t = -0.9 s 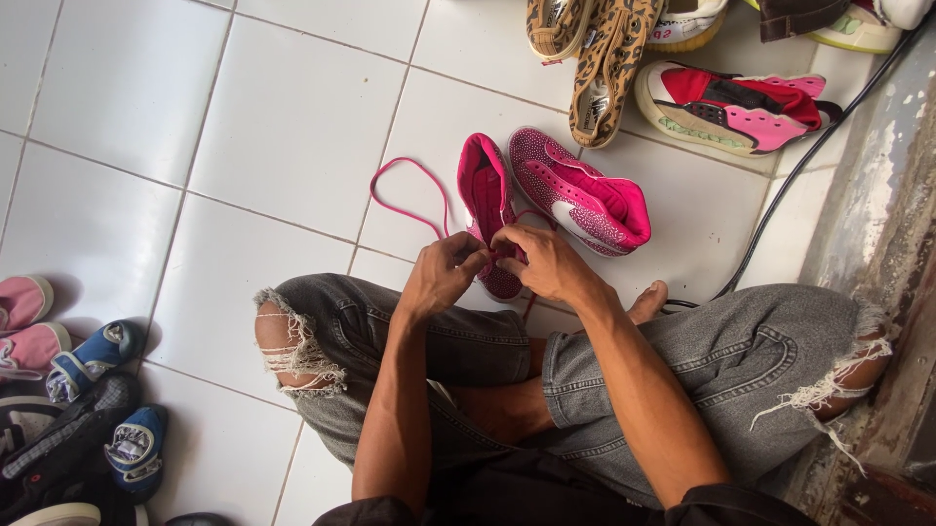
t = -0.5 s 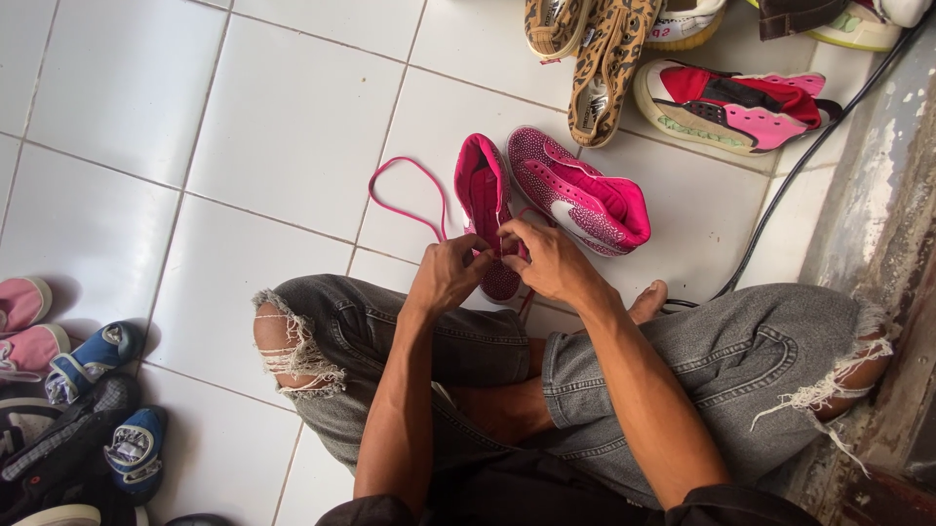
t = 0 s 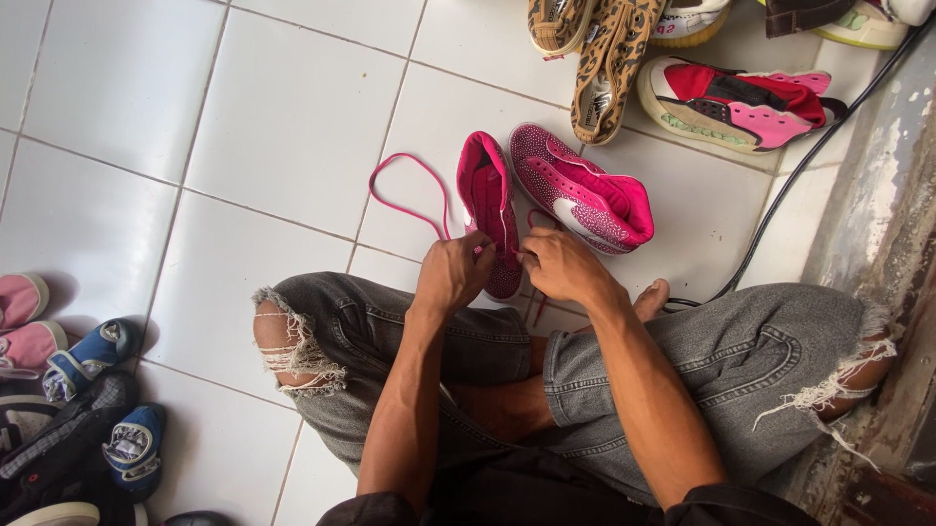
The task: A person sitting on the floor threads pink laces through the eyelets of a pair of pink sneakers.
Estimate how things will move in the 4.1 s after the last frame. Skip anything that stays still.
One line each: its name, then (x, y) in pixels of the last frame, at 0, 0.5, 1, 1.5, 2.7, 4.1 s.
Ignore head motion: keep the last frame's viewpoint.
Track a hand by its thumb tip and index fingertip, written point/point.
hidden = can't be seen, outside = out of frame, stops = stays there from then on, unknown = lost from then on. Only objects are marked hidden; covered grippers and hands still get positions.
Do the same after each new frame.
pink shoelace: (412, 181) (414, 181) (414, 182) (414, 181) (415, 180) (429, 219)
left hand: (492, 249)/(492, 250) (495, 252)/(494, 255) (497, 247)/(488, 260) (488, 243)/(495, 240) (489, 261)/(483, 260) (468, 256)/(474, 253)

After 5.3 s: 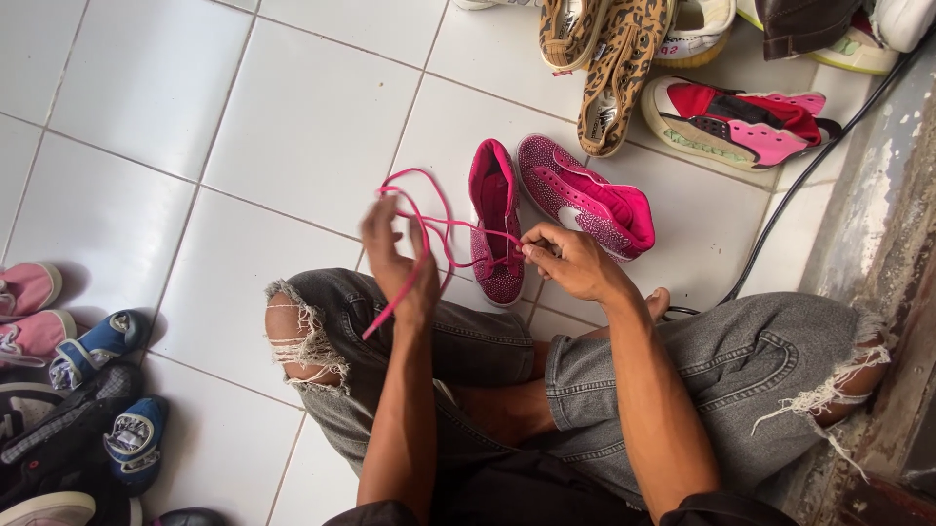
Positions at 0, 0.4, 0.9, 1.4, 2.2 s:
pink shoelace: (431, 226) (446, 222) (447, 228) (458, 226) (449, 215)
left hand: (416, 223)/(392, 194) (505, 234)/(510, 243) (510, 238)/(516, 243) (474, 222)/(484, 232) (514, 239)/(519, 251)
right hand: (531, 251)/(524, 252) (524, 259)/(517, 260) (528, 263)/(518, 248) (556, 296)/(566, 304) (516, 266)/(510, 246)

